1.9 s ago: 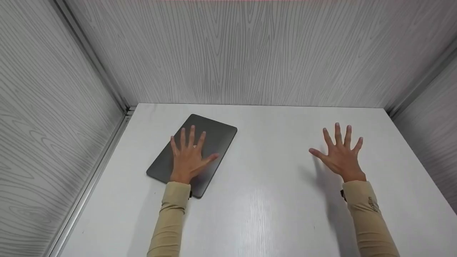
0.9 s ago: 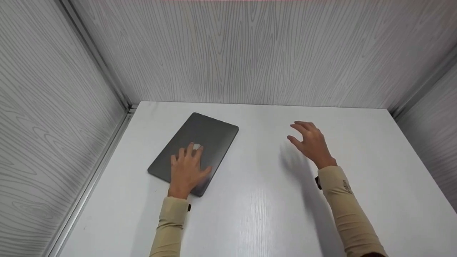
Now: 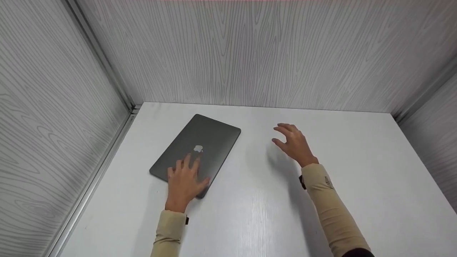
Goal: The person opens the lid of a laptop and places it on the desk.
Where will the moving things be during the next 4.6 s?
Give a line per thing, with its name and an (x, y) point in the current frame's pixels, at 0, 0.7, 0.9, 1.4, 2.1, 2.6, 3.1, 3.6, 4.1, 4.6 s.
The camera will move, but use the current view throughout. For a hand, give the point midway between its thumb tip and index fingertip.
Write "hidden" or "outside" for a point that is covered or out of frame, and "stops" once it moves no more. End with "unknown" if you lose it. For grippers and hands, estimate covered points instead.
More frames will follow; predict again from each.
left hand: (201, 165) (199, 171) (198, 173) (196, 175) (196, 181) stops
right hand: (270, 131) (256, 137) (253, 137) (247, 139) (238, 141) (232, 140) (226, 139) stops

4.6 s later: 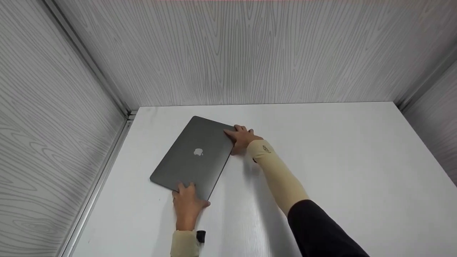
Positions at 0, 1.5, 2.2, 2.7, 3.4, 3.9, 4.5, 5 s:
gray Apple laptop: (198, 153) (202, 152) (206, 151) (207, 151) (210, 148) (213, 148) (219, 146) (224, 147)
left hand: (199, 189) (196, 186) (193, 182) (193, 181) (191, 175) (192, 173) (196, 170) (199, 169)
right hand: (225, 137) (230, 141) (233, 141) (235, 143) (239, 143) (241, 145) (248, 147) (252, 150)

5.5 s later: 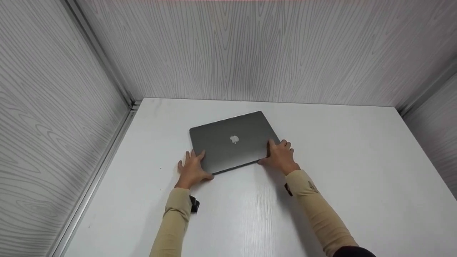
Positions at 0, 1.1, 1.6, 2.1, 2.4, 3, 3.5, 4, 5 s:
gray Apple laptop: (235, 141) (247, 141) (254, 141) (258, 143) (261, 144) (267, 145) stops
left hand: (207, 160) (216, 158) (223, 157) (225, 156) (227, 156) (232, 156) (235, 157) (235, 159) unknown
right hand: (261, 148) (274, 152) (281, 153) (284, 157) (286, 159) (292, 161) stops

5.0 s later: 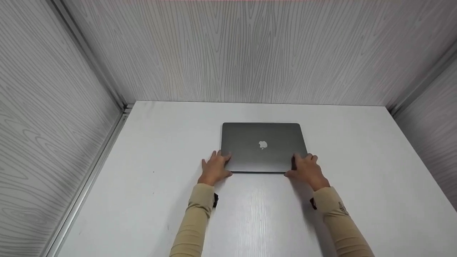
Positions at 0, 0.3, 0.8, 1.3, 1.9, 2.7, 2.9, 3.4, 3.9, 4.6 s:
right hand: (288, 161) (288, 161) (280, 159) (271, 158) (268, 159) (266, 158) (265, 158) (266, 157) (266, 158) (269, 161)

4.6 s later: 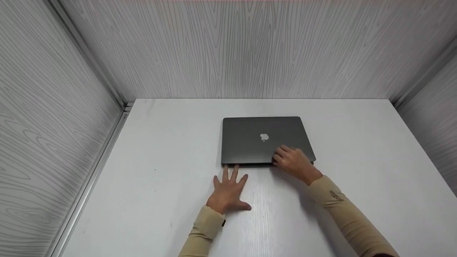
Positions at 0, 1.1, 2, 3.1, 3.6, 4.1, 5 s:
right hand: (271, 156) (304, 154) (307, 156) (310, 143) (309, 140) (308, 138) (310, 130)

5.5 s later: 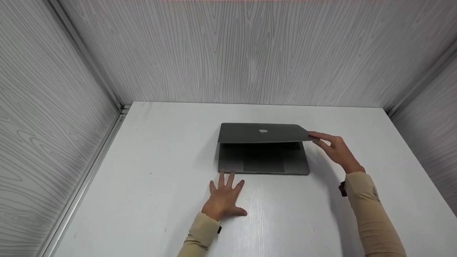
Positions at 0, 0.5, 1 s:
right hand: (308, 134) (308, 123) (308, 118)

